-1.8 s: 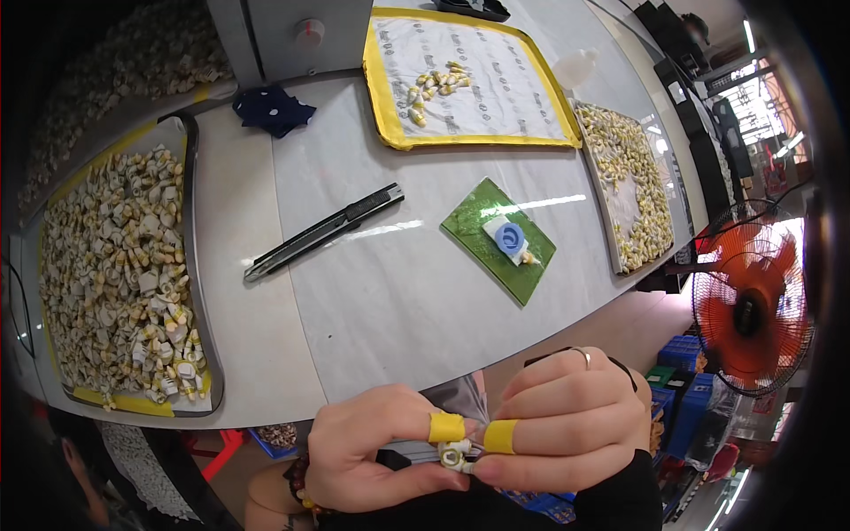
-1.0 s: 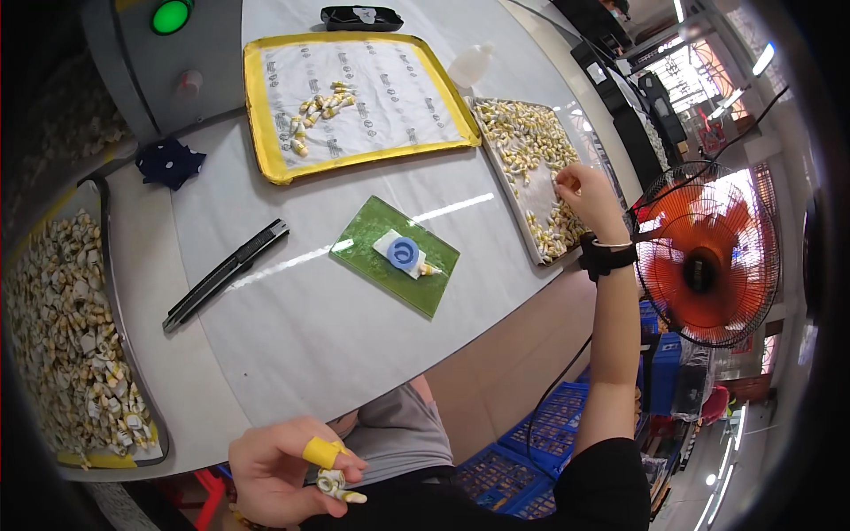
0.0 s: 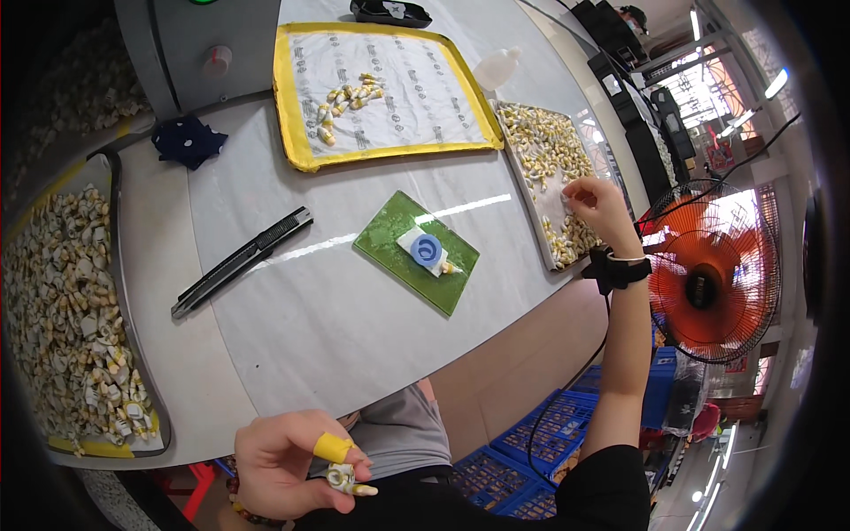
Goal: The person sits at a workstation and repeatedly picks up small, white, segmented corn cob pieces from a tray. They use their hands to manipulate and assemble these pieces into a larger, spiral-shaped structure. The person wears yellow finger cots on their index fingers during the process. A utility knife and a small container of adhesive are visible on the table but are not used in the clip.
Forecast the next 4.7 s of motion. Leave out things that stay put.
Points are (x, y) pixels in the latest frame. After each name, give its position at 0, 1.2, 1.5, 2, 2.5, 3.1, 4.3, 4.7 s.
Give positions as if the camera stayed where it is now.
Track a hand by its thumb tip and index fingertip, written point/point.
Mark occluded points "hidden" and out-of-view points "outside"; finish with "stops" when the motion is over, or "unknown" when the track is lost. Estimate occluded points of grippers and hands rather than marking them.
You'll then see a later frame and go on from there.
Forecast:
white and yellow figurine torso: (341, 478) (339, 490) (337, 482) (357, 476) (372, 477) (376, 484) (364, 477) (369, 471)
white and yellow figurine arm: (566, 198) (431, 255) (433, 243) (440, 372) (379, 465) (384, 474) (386, 495) (383, 489)
left hand: (354, 505)/(340, 453) (355, 518)/(342, 465) (362, 503)/(336, 456) (391, 506)/(349, 455) (396, 489)/(369, 456) (401, 494)/(373, 460) (379, 489)/(376, 467) (377, 488)/(382, 458)
right hand: (573, 199)/(571, 195) (460, 262)/(452, 254) (460, 250)/(457, 244) (454, 360)/(456, 356) (395, 455)/(397, 450) (394, 466)/(409, 464) (387, 479)/(379, 473) (403, 486)/(387, 471)

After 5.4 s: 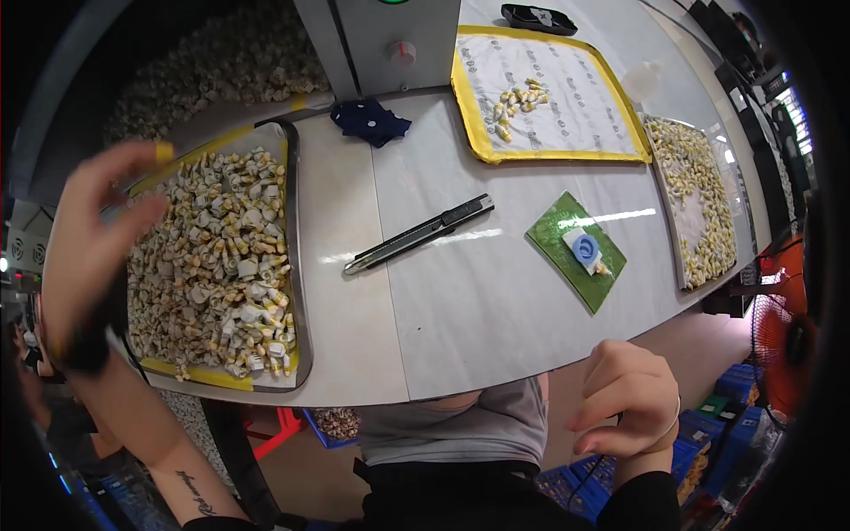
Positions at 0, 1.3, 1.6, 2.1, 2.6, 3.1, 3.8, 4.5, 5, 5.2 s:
small heap of white and yellow pieces: (519, 102) (519, 102) (519, 134) (562, 135) (552, 136) stops
white and yellow figurine torso: hidden (421, 438) (413, 397) (423, 447) (430, 453) (419, 451) (433, 458) (480, 436) (503, 446) (507, 448)
white and yellow figurine arm: hidden hidden hidden hidden hidden (575, 130) (604, 247) (586, 271) (508, 422) (510, 418)
left hand: (152, 202)/(146, 156) (416, 447)/(436, 428) (397, 390)/(417, 398) (397, 469)/(432, 426) (409, 470)/(442, 435) (399, 465)/(431, 434) (403, 484)/(455, 439) (448, 431)/(497, 424) (483, 423)/(515, 441) (490, 421)/(522, 435)
right hand: (562, 449)/(566, 426) (538, 97)/(499, 87) (539, 138)/(490, 130) (578, 122)/(528, 105) (594, 136)/(570, 126) (585, 139)/(583, 130) (618, 252)/(617, 243) (607, 282)/(604, 272) (535, 420)/(528, 413) (536, 425)/(536, 408)

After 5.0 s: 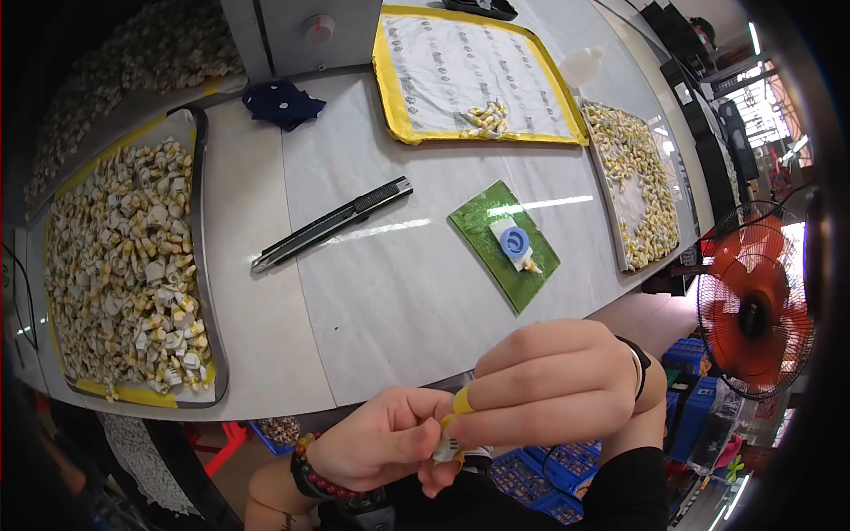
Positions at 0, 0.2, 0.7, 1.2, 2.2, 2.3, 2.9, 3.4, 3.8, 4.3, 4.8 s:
white and yellow figurine torso: (446, 447) (452, 449) (451, 448) (398, 448) (406, 431) (408, 433) (399, 466) (437, 474) (443, 471) (445, 460) (434, 448)
white and yellow figurine arm: (448, 423) (449, 420) (449, 419) (398, 429) (397, 424) (398, 426) (419, 483) (465, 487) (467, 480) (470, 471) (420, 459)
white and yellow figurine arm: hidden hidden hidden hidden (545, 252) (539, 250) (524, 260) (459, 460) (454, 462) (461, 447) (442, 470)
left hand: (420, 426)/(460, 440) (428, 423)/(467, 434) (428, 425)/(472, 436) (370, 427)/(418, 437) (374, 437)/(420, 405) (380, 444)/(419, 404) (410, 494)/(413, 429) (449, 488)/(442, 448) (457, 483)/(436, 456) (459, 461)/(452, 430) (439, 468)/(442, 430)
right hand: (478, 420)/(468, 414) (480, 425)/(477, 408) (483, 420)/(471, 403) (686, 178)/(687, 168) (567, 259)/(562, 250) (561, 259)/(558, 250) (544, 266)/(543, 259) (472, 451)/(485, 453) (465, 454)/(468, 453) (459, 444)/(481, 443) (477, 449)/(472, 437)

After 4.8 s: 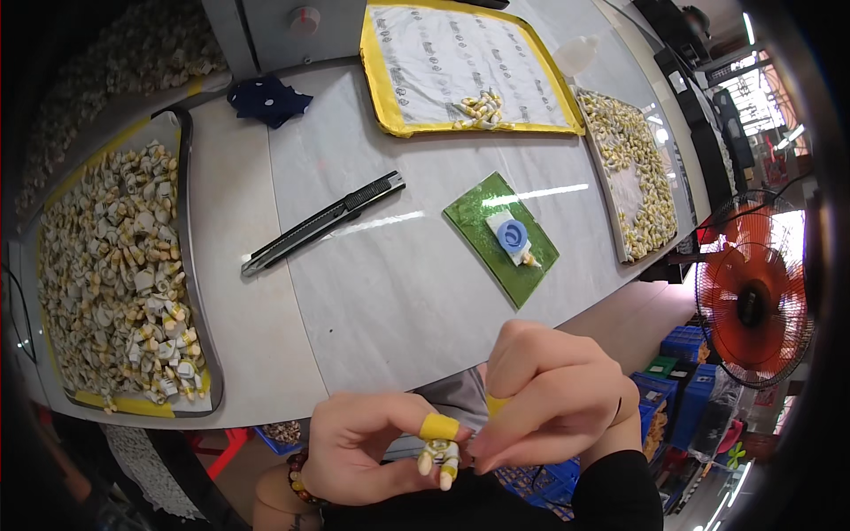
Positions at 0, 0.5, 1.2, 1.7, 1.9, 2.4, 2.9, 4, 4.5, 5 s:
white and yellow figurine torso: (438, 450) (451, 474) (129, 86) hidden hidden hidden hidden hidden hidden hidden
white and yellow figurine arm: (425, 462) (453, 480) hidden hidden hidden hidden hidden hidden hidden hidden
white and yellow figurine arm: (448, 473) (470, 494) hidden hidden hidden hidden hidden hidden hidden hidden
white and yellow figurine torso: hidden hidden hidden hidden outside (310, 519) (363, 448) (433, 438) (449, 460) (462, 442)
white and yellow figurine arm: hidden hidden hidden hidden hidden (492, 115) (547, 241) hidden (449, 443) (479, 446)
left hand: (444, 471)/(446, 432) (455, 489)/(452, 463) (143, 104)/(140, 66) (96, 112)/(106, 66) outside/(220, 519) (382, 441)/(380, 476) (367, 473)/(396, 444) (409, 439)/(451, 422) (428, 447)/(465, 453) (473, 465)/(465, 426)
right hand: (482, 451)/(477, 440) (462, 486)/(456, 471) (515, 434)/(524, 422) (603, 312)/(615, 306) (580, 169)/(583, 161) (509, 112)/(503, 104) (564, 240)/(551, 227) (521, 394)/(511, 381) (477, 435)/(471, 423) (509, 446)/(493, 431)

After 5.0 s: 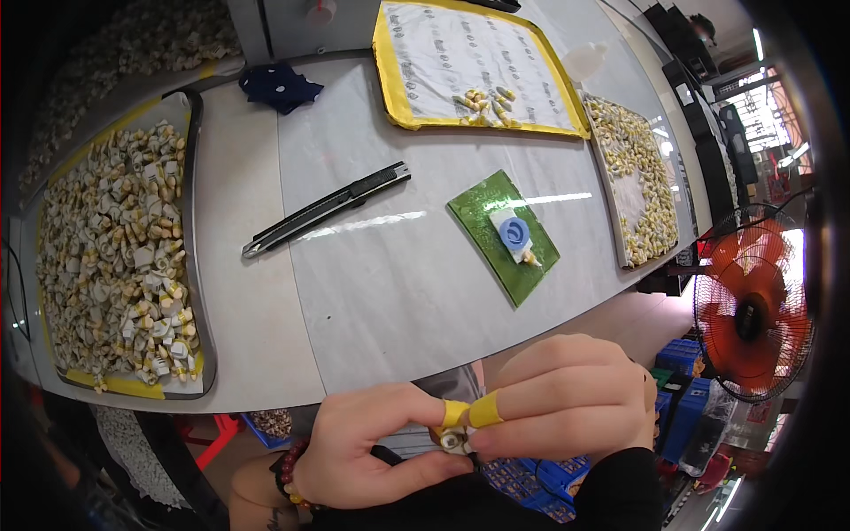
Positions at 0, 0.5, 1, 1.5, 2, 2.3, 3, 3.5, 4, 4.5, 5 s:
white and yellow figurine torso: (453, 439) (459, 464) (405, 448) (400, 449) (406, 451) (405, 453) (431, 453) (442, 459) (445, 465) (427, 438) (434, 449)
white and yellow figurine arm: (470, 442) (480, 470) (427, 462) (424, 464) (431, 467) (431, 470) (460, 461) (469, 470) (465, 475) (433, 467) (434, 457)
white and yellow figurine arm: hidden hidden hidden hidden (538, 233) (524, 242) (508, 384) (460, 445) (458, 453) (451, 449) (451, 472)
left hand: (464, 464)/(457, 423) (462, 478)/(462, 441) (430, 485)/(409, 417) (426, 487)/(393, 416) (425, 477)/(411, 426) (428, 484)/(406, 425) (444, 468)/(437, 426) (452, 468)/(451, 436) (444, 467)/(444, 450) (444, 453)/(419, 419) (437, 470)/(439, 435)
right hand: (501, 443)/(485, 427) (513, 467)/(500, 466) (657, 189)/(655, 175) (644, 169)/(646, 162) (559, 240)/(562, 233) (550, 247)/(544, 237) (524, 367)/(528, 360) (476, 439)/(485, 437) (479, 454)/(477, 445) (464, 450)/(474, 442) (459, 469)/(456, 451)

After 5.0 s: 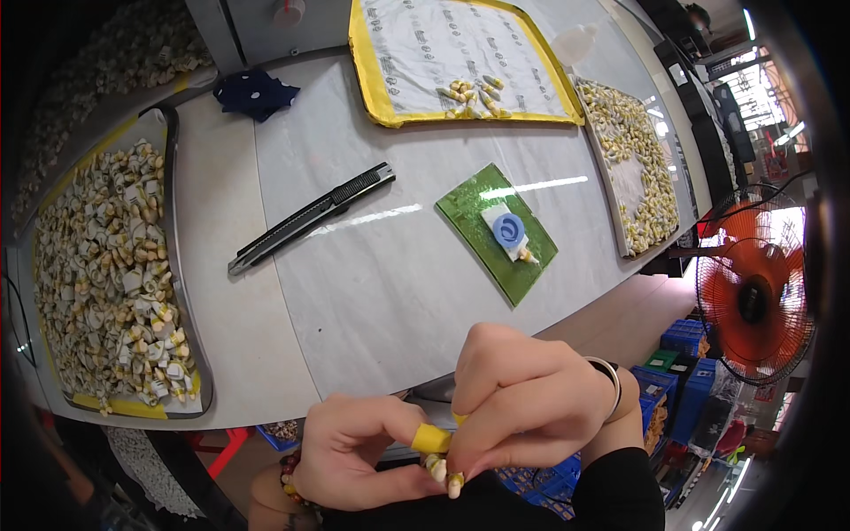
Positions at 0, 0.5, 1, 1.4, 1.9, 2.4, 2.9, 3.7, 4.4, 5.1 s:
white and yellow figurine torso: (437, 462) (446, 476) (461, 480) (287, 500) hidden hidden hidden hidden hidden hidden
white and yellow figurine arm: (437, 470) (448, 482) (464, 485) (303, 512) hidden hidden hidden hidden hidden hidden
white and yellow figurine arm: (454, 485) (464, 498) (481, 498) (311, 512) hidden hidden hidden hidden hidden hidden
white and yellow figurine torso: hidden hidden hidden hidden hidden hidden (352, 517) (392, 457) (389, 446) (441, 456)
white and yellow figurine arm: hidden hidden hidden hidden hidden hidden (489, 106) (547, 230) (523, 237) (456, 448)
left hand: (441, 481)/(441, 448) (447, 493)/(443, 466) (458, 493)/(454, 470) (288, 491)/(269, 468) (125, 87)/(124, 55) (86, 82)/(100, 61) outside/(380, 510) (392, 485)/(400, 431) (378, 468)/(391, 420) (419, 442)/(456, 445)
right hand: (463, 481)/(459, 465) (468, 492)/(460, 475) (481, 502)/(472, 482) (516, 495)/(522, 459) (535, 460)/(555, 431) (601, 269)/(620, 251) (507, 108)/(504, 100) (565, 230)/(559, 223) (556, 247)/(541, 235) (495, 446)/(481, 433)

